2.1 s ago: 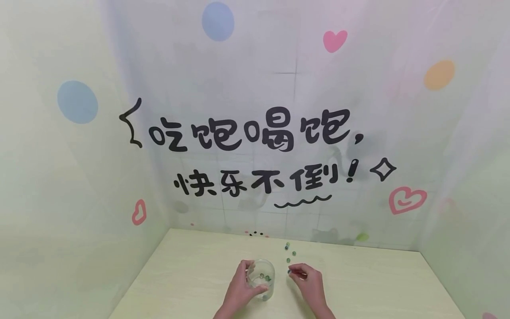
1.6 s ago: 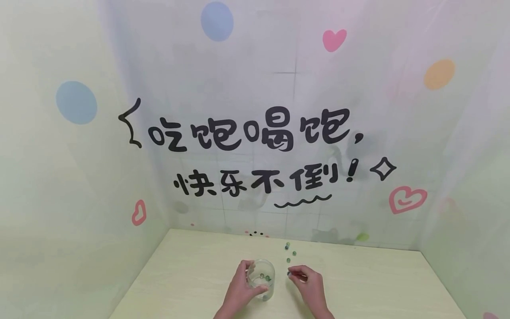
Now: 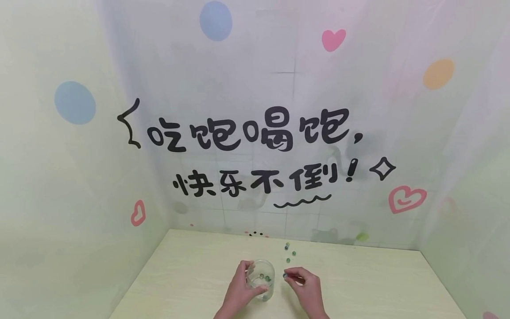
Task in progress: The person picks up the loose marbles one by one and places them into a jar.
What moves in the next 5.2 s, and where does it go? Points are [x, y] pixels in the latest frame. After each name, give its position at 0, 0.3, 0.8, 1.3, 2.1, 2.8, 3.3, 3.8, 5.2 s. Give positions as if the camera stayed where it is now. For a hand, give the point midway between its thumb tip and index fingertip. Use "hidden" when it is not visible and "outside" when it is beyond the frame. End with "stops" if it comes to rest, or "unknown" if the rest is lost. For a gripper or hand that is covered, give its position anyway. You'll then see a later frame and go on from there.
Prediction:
blue glass marble: [285, 275] [284, 275] [282, 274] [279, 272] [274, 271] [271, 270] [270, 270] [268, 270] [254, 278]
right hand: [277, 273] [276, 273] [273, 272] [271, 270] [267, 269] [263, 267] stops

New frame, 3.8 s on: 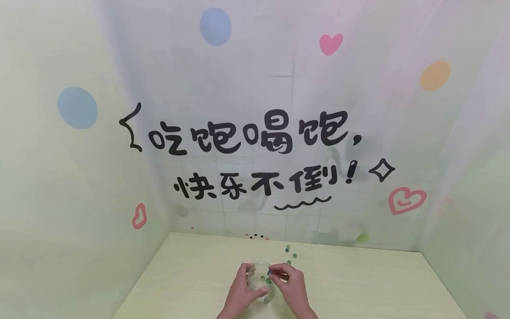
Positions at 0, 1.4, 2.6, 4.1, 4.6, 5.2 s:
blue glass marble: [269, 272] [255, 280] stops
right hand: [262, 270] [263, 270] [270, 268] [285, 261] stops

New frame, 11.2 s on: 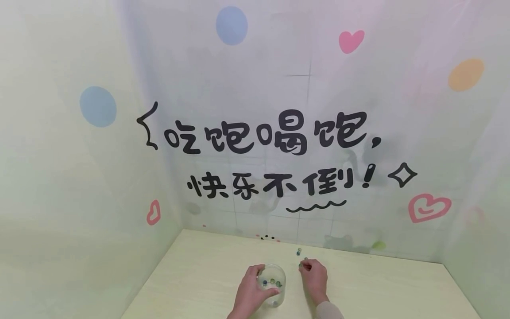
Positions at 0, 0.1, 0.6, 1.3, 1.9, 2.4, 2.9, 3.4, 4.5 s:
right hand: [294, 265] [294, 265] [295, 264] [294, 264] [295, 265] [296, 268] [296, 271] [295, 274] [283, 268]

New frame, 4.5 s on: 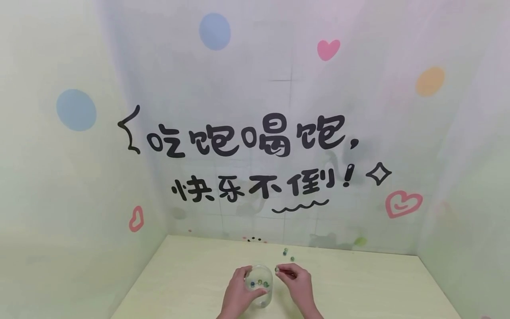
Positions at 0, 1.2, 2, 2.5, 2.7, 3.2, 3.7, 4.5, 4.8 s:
pale green glass marble: [277, 269] [263, 268] hidden hidden hidden hidden hidden hidden hidden
right hand: [270, 269] [256, 267] [254, 270] [259, 269] [260, 269] [269, 266] [278, 260] [285, 254] [285, 255]

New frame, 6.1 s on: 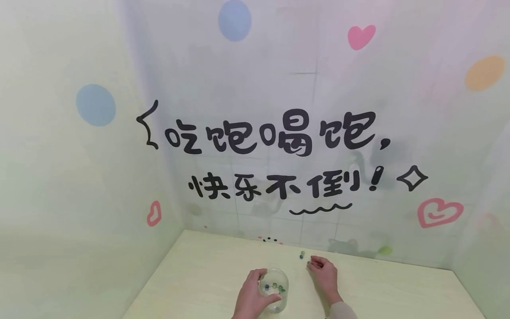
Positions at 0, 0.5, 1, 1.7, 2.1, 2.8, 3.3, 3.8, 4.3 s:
green glass marble: [309, 263] [309, 263] [309, 263] [309, 262] [308, 261] [307, 262] [306, 264] [304, 267] [297, 267]
right hand: [303, 260] [303, 261] [303, 262] [302, 262] [303, 262] [301, 262] [301, 264] [297, 267] [289, 266]

